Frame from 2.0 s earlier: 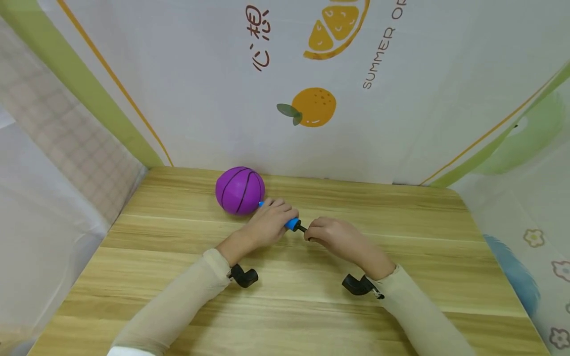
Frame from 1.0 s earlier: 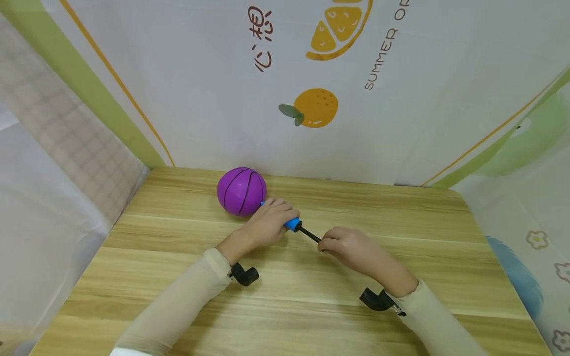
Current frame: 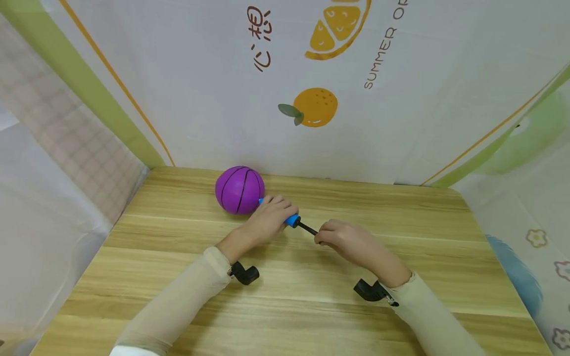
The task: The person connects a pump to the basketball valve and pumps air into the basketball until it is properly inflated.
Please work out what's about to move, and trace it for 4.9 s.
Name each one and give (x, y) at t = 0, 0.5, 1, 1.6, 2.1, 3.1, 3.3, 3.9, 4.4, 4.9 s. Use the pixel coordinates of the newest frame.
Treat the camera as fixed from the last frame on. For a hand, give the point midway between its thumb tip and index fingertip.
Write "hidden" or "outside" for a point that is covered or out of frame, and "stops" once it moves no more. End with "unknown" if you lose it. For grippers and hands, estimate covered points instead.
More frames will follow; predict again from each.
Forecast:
right hand: (315, 246) (300, 238) (311, 249) (332, 264) (311, 247) (302, 238) (303, 241) (332, 259) (321, 249) (300, 236)

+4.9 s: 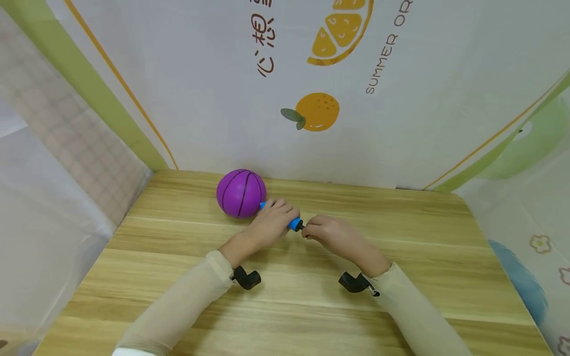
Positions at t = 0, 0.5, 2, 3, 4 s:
right hand: (302, 240) (309, 243) (303, 244) (332, 262) (305, 246)

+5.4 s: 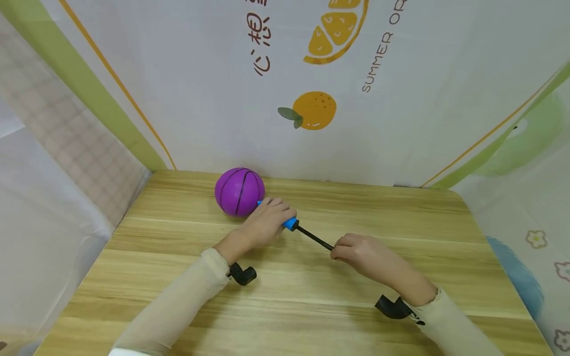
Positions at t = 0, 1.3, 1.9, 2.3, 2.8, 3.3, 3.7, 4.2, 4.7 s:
right hand: (330, 260) (299, 238) (321, 254) (326, 258) (306, 246) (298, 241) (312, 248) (332, 257) (315, 248)

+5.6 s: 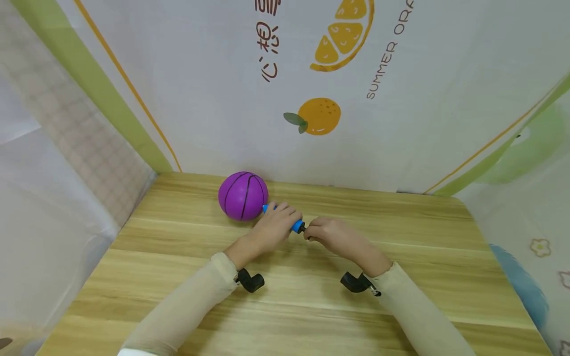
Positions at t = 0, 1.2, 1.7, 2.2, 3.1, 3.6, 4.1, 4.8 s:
right hand: (302, 242) (325, 255) (306, 243) (303, 238) (331, 258) (321, 251) (305, 240) (306, 242)

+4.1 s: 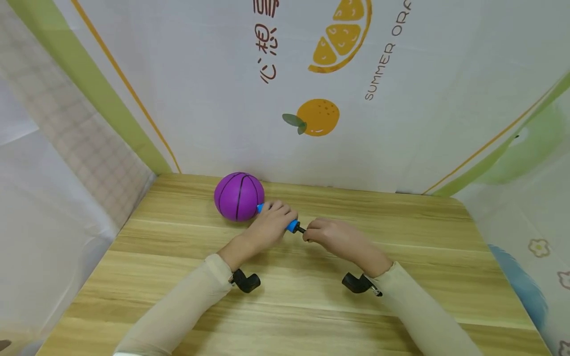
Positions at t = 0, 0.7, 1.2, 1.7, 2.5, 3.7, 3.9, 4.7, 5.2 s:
right hand: (304, 241) (305, 243) (327, 255) (321, 251) (296, 240) (325, 256) (316, 249) (298, 240) (323, 253)

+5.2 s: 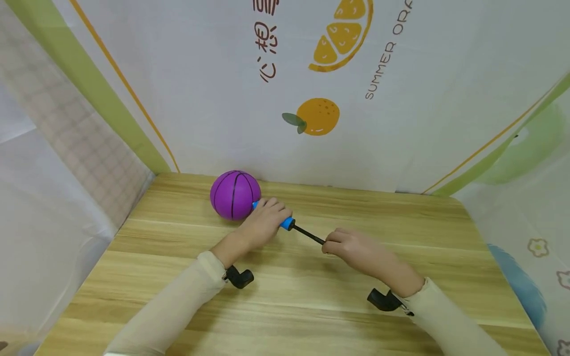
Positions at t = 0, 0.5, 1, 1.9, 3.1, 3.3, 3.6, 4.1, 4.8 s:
small purple basketball: (235, 195) (235, 195) (235, 195) (235, 199) (252, 210) stops
blue hand pump with black plunger: (281, 220) (280, 220) (281, 221) (282, 221) (301, 222) (301, 223) (300, 221) (301, 223) (301, 226)
left hand: (278, 222) (279, 222) (281, 224) (281, 224) (267, 208) (262, 210) (261, 208) unknown
right hand: (323, 253) (325, 254) (304, 243) (298, 242) (323, 238) (323, 237) (320, 229) (315, 227) (307, 225)

